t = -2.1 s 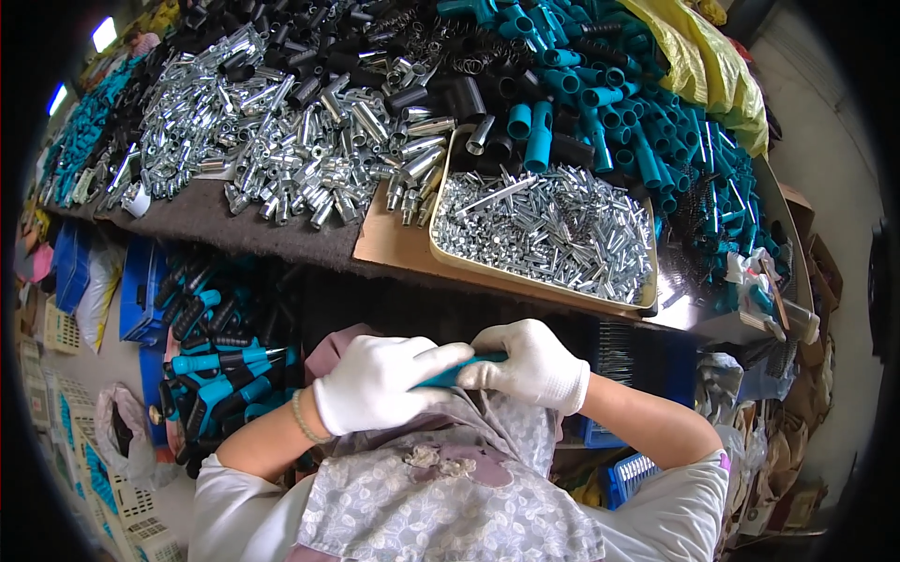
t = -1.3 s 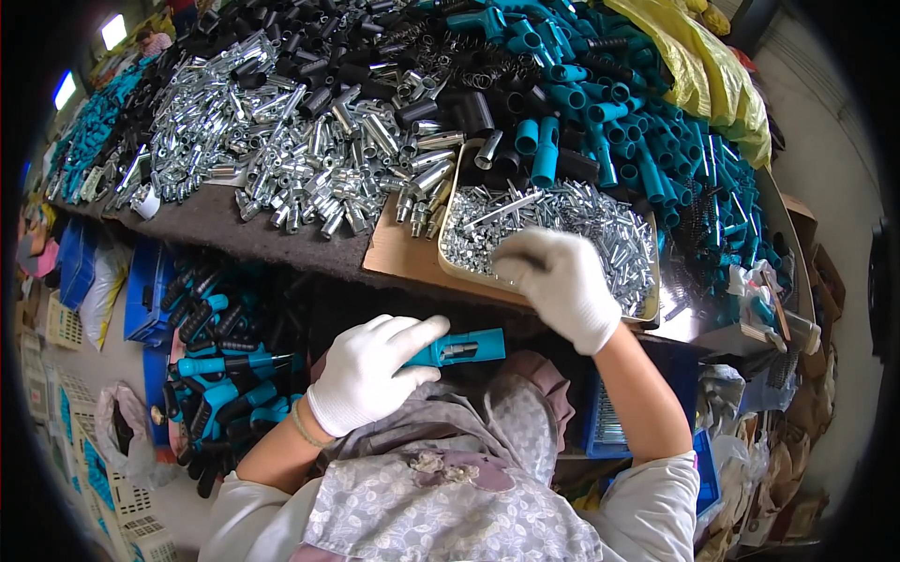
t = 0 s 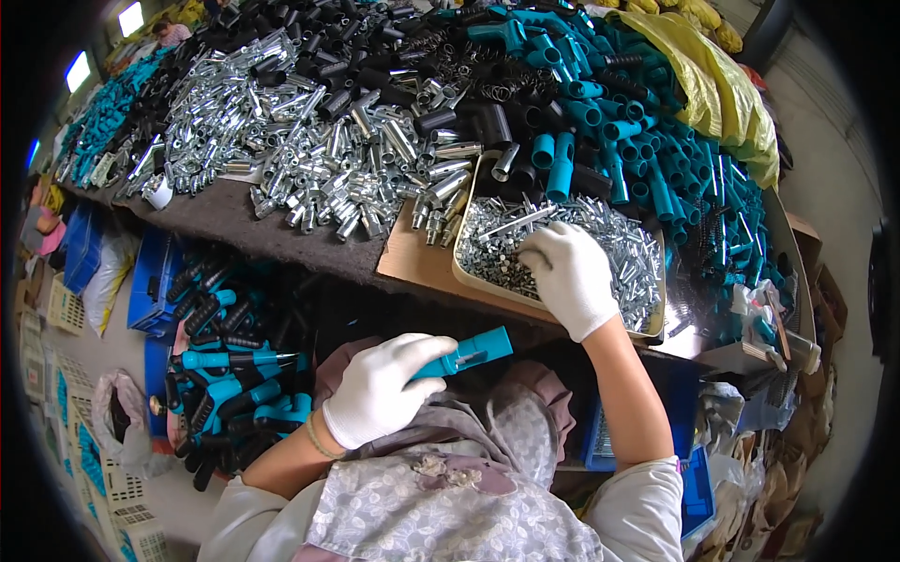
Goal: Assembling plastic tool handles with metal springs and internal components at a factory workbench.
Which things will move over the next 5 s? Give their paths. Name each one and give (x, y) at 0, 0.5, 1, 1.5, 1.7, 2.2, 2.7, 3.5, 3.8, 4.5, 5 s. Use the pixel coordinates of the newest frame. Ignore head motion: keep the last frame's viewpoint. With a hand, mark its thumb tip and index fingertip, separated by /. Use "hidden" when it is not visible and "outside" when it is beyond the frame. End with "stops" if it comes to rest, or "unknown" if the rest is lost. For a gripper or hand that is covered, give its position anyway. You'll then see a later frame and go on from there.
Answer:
teal tube housing with metal barrel: (461, 355) (439, 317) (444, 316) (454, 317) (417, 314) (420, 319) (467, 358) (479, 365) (441, 384) (426, 359) (443, 349)
black grip sleeve: hidden hidden hidden hidden hidden hidden (520, 324) (528, 318) (472, 342) (438, 343) (450, 346)
left hand: (440, 385)/(448, 347) (428, 342)/(432, 312) (430, 360)/(428, 315) (434, 356)/(444, 316) (392, 330)/(420, 306) (395, 335)/(422, 309) (434, 384)/(449, 353) (456, 387)/(471, 367) (439, 364)/(463, 347) (442, 370)/(439, 345) (455, 380)/(449, 330)
right hand: (526, 254)/(528, 254) (474, 338)/(475, 330) (445, 337)/(471, 325) (428, 331)/(443, 302) (511, 194)/(512, 185) (551, 167)/(551, 164) (553, 300)/(539, 299) (544, 309)/(546, 274) (480, 362)/(487, 305) (548, 285)/(548, 265) (500, 285)/(479, 274)

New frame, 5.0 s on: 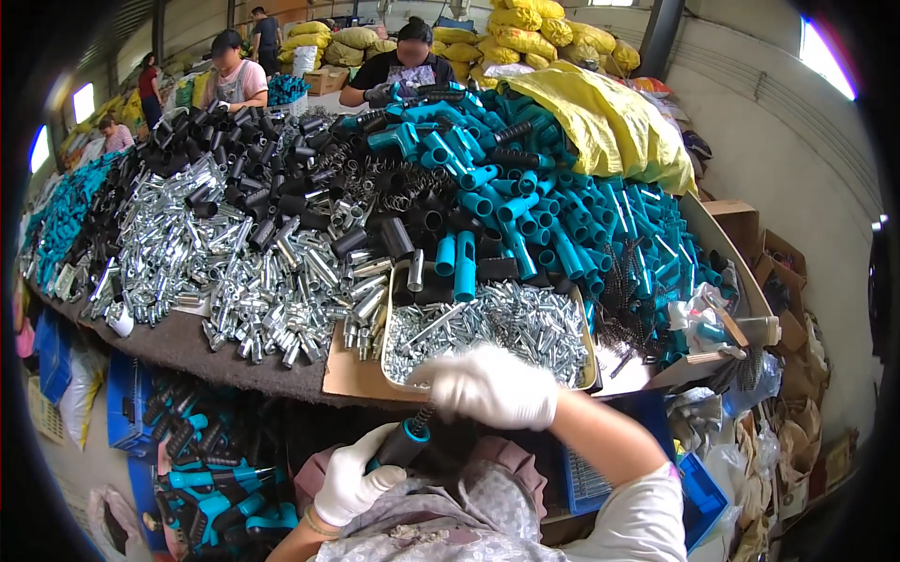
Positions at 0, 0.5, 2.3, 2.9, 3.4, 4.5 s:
teal tube housing with metal barrel: (395, 450) (384, 449) (359, 524) (343, 468) (344, 485) (368, 499)
black grip sleeve: (401, 445) (389, 444) (395, 521) (368, 458) (366, 484) (391, 498)
teal and black pistol handle: hidden (510, 166) (475, 455) (453, 438) (445, 479) (456, 490)
left hand: (408, 474)/(399, 432) (397, 466)/(387, 426) (385, 532)/(421, 497) (356, 486)/(351, 445) (370, 490)/(369, 469) (362, 496)/(363, 487)
right hand: (428, 390)/(413, 380) (516, 177)/(528, 153) (470, 508)/(437, 523) (531, 432)/(470, 391) (504, 441)/(479, 421) (453, 440)/(452, 452)

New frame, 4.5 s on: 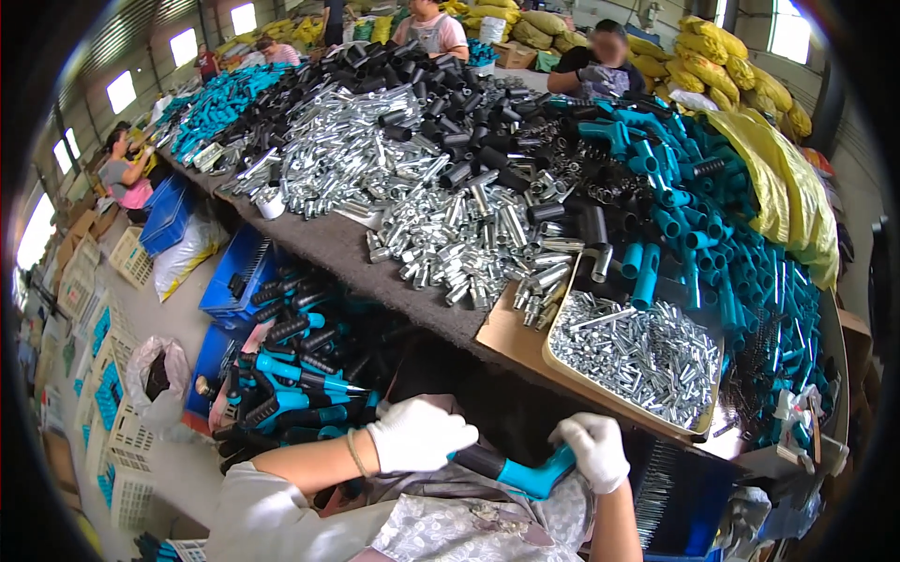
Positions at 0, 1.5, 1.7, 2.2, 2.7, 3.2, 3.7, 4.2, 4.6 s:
teal tube housing with metal barrel: (456, 454) (522, 452) (530, 460) (534, 453) (540, 455) (542, 456) (563, 436) hidden hidden
black grip sleeve: (478, 461) hidden hidden hidden hidden hidden (513, 442) hidden hidden
teal and black pistol handle: (541, 476) (598, 472) (586, 471) (602, 475) (609, 473) (611, 472) (462, 413) (494, 455) (493, 450)
left hand: (450, 449)/(456, 440) (476, 423)/(482, 417) (470, 446)/(495, 438) (474, 425)/(481, 412) (480, 439)/(491, 436) (484, 437)/(503, 427) (482, 480)/(513, 417) (485, 473)/(502, 441) (488, 465)/(494, 439)
right hand: (564, 427)/(555, 439) (504, 460)/(508, 430) (506, 466)/(503, 449) (509, 459)/(514, 438) (511, 459)/(519, 437) (515, 460)/(523, 438) (651, 430)/(616, 423) (492, 427)/(497, 422) (482, 434)/(487, 426)

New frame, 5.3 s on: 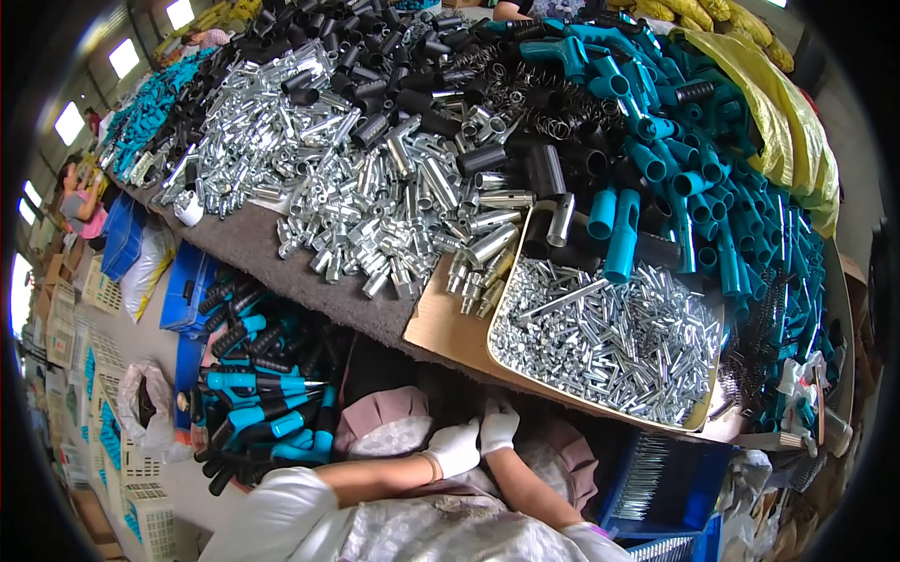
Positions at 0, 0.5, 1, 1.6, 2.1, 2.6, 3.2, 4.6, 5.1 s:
teal and black pistol handle: hidden hidden hidden hidden hidden (460, 415) (272, 306) (222, 411) (219, 355)
left hand: (476, 445)/(474, 429) (485, 442)/(485, 429) (486, 435)/(484, 429) (490, 440)/(487, 426) (490, 445)/(485, 427) (456, 436)/(458, 404) (277, 322)/(263, 292) (228, 431)/(208, 389) (228, 375)/(207, 338)
right hand: (477, 399)/(477, 392) (490, 397)/(488, 390) (494, 390)/(493, 384) (493, 391)/(490, 384) (491, 399)/(487, 391) (519, 390)/(513, 378) (520, 418)/(511, 410) (512, 420)/(503, 417) (516, 420)/(506, 417)

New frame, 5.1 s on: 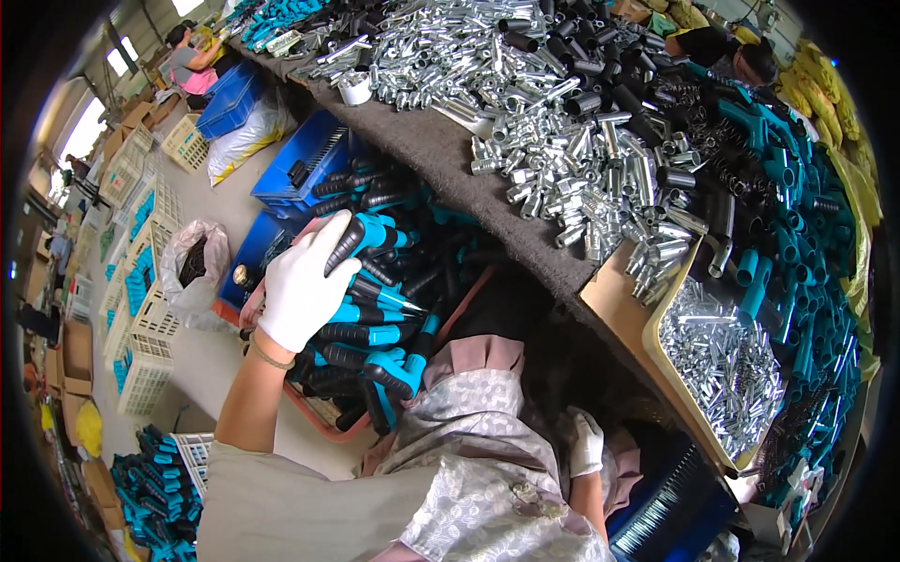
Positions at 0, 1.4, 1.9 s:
left hand: (354, 264)/(349, 217) (618, 190)/(623, 162) (647, 194)/(650, 189)
right hand: (579, 414)/(570, 408) (661, 374)/(653, 355) (627, 336)/(591, 321)

